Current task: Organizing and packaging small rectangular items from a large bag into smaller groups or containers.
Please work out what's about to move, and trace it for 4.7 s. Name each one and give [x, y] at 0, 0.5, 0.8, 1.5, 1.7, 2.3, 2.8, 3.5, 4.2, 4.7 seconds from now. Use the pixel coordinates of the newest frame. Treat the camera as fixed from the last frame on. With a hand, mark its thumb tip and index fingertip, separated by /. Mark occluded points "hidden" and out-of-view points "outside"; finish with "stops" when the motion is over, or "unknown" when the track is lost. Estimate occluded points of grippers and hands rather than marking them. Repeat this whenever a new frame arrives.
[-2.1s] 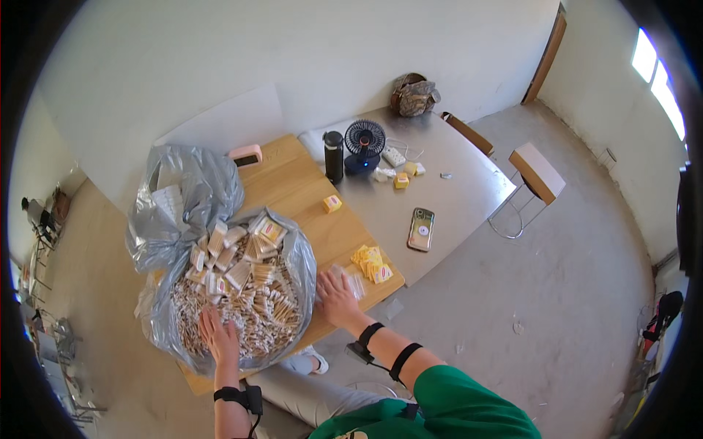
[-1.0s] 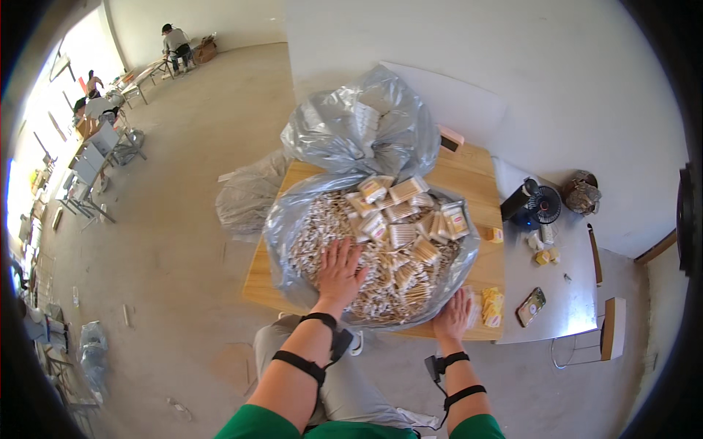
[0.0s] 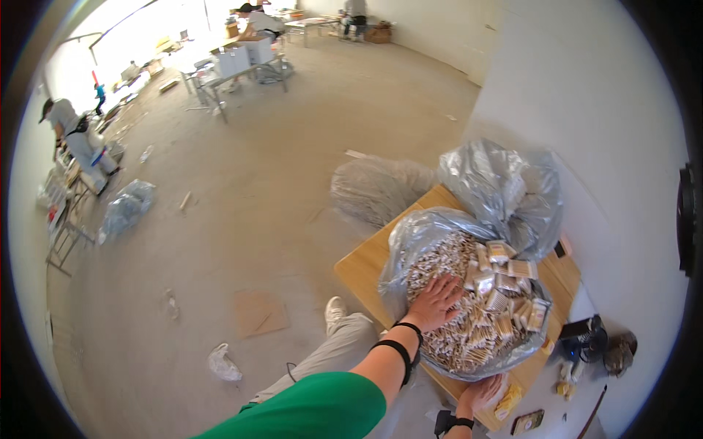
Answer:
right hand: [486, 379]/[497, 372] [493, 377]/[503, 372] [493, 375]/[503, 371] [483, 345]/[498, 337] [478, 333]/[491, 316] [471, 307]/[472, 282] unknown

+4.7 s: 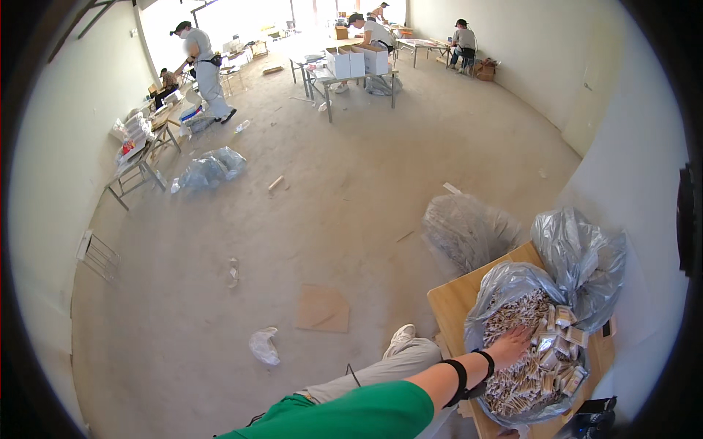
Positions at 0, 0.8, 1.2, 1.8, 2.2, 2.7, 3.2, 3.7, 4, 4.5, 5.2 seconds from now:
left hand: [523, 354]/[530, 341] [210, 242]/[198, 219] [222, 247]/[206, 225] [234, 246]/[219, 224] [235, 257]/[222, 235] [239, 255]/[226, 237] [247, 261]/[233, 242] [249, 263]/[239, 243] [245, 261]/[238, 247] [251, 272]/[241, 261] [220, 228]/[197, 224]
right hand: [539, 362]/[545, 347] outside outside unknown

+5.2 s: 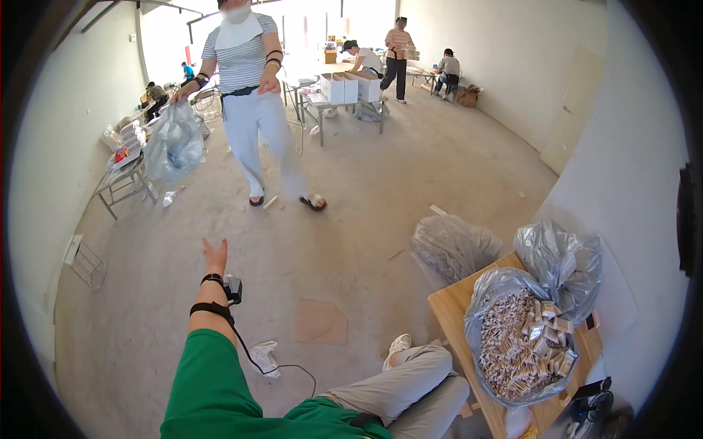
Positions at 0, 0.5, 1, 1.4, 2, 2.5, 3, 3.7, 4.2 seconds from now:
large crumpled translucent gray plastic bag: [174, 144] [174, 144] [174, 144] [174, 144] [174, 144] [174, 144] [174, 144] [174, 144] [311, 149]
left hand: [225, 242]/[201, 237] [266, 175]/[242, 171] [276, 182]/[277, 173] [424, 293]/[425, 290] outside [459, 338]/[460, 336] [351, 253]/[355, 256] [297, 208]/[313, 209] [251, 177]/[255, 170]

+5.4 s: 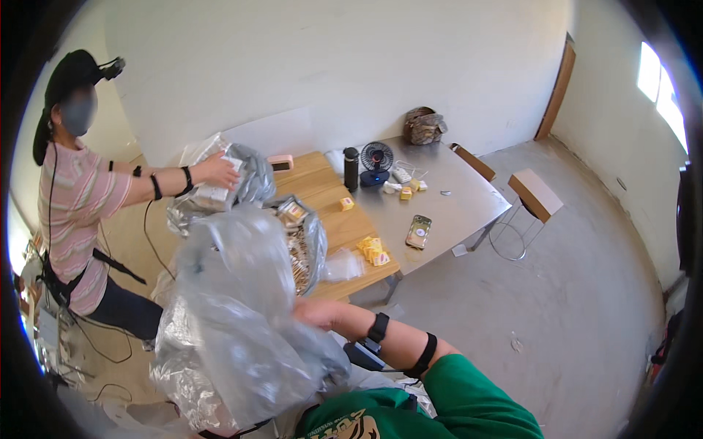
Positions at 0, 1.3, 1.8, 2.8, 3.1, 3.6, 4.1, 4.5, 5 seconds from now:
large crumpled translucent gray plastic bag: [239, 313] [449, 192] [426, 204] stops
small clear cotton swab pouch: hidden hidden hidden [283, 225] [283, 225] [283, 225] [283, 225] [274, 236] [274, 259]
small yellow paper label: hidden hidden hidden hidden hidden hidden hidden [272, 238] [273, 260]
left hand: [286, 332]/[287, 312] [322, 324]/[322, 309] [292, 324]/[290, 313] [229, 278]/[209, 262] [240, 286]/[224, 268] [264, 284]/[260, 268] [270, 284]/[267, 270] [264, 276]/[256, 263] [265, 272]/[268, 278]
right hand: [276, 317]/[256, 297] [481, 195]/[484, 198] [452, 238]/[451, 236] [309, 228]/[309, 213] [289, 244]/[290, 234] [293, 246]/[288, 238] [279, 251]/[269, 239] [276, 236]/[279, 233] [280, 259]/[280, 258]

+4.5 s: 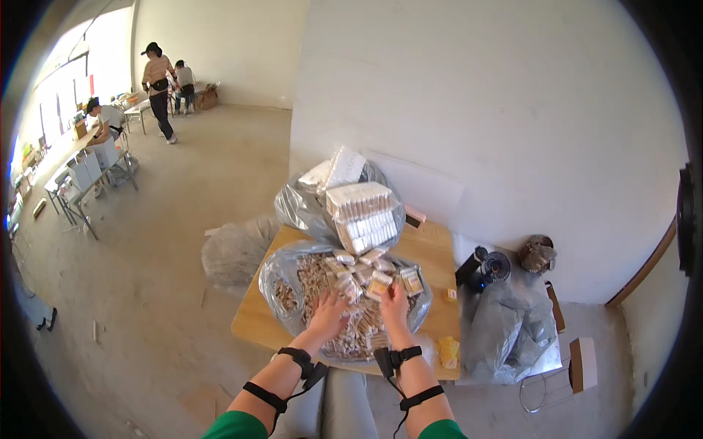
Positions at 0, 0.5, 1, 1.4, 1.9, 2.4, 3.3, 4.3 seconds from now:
small clear cotton swab pouch: [379, 286] [371, 311] [353, 345] [349, 353] [356, 346] [361, 339] [361, 347] [354, 312]
small yellow paper label: [378, 288] [371, 313] hidden hidden hidden hidden hidden hidden
left hand: [346, 316]/[346, 299] [357, 320]/[355, 326] [355, 338]/[353, 343] [351, 349]/[346, 353] [358, 352]/[352, 354] [357, 351]/[351, 354] [358, 352]/[349, 354] [354, 318]/[347, 313]
right hand: [384, 290]/[386, 287] [379, 316]/[378, 314] [360, 348]/[363, 340] [358, 358]/[362, 343] [362, 358]/[368, 346] [362, 358]/[369, 344] [371, 355]/[380, 344] [375, 317]/[380, 306]

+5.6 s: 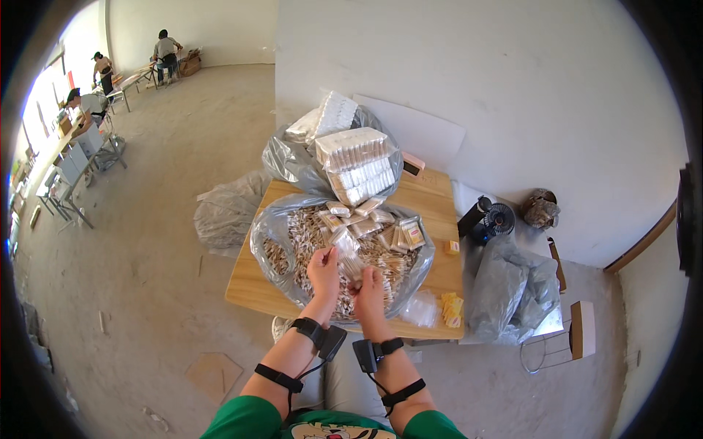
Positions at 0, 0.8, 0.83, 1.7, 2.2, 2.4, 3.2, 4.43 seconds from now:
small clear cotton swab pouch: [349, 269] [344, 270] [341, 267] [338, 266] [348, 294] [359, 301] [405, 320] hidden
small yellow paper label: hidden [374, 271] [375, 270] [376, 287] [448, 316] stops
left hand: [333, 248]/[335, 253] [322, 258]/[319, 264] [320, 257]/[317, 262] [323, 255]/[321, 258] [334, 274]/[333, 278] [348, 282]/[347, 285] [393, 307]/[385, 311] [341, 245]/[330, 238]
right hand: [368, 267]/[361, 270] [386, 260]/[385, 270] [388, 258]/[387, 268] [379, 291]/[383, 286] [450, 317]/[448, 316] [451, 318]/[452, 317] [424, 325]/[425, 327] [400, 309]/[411, 295]

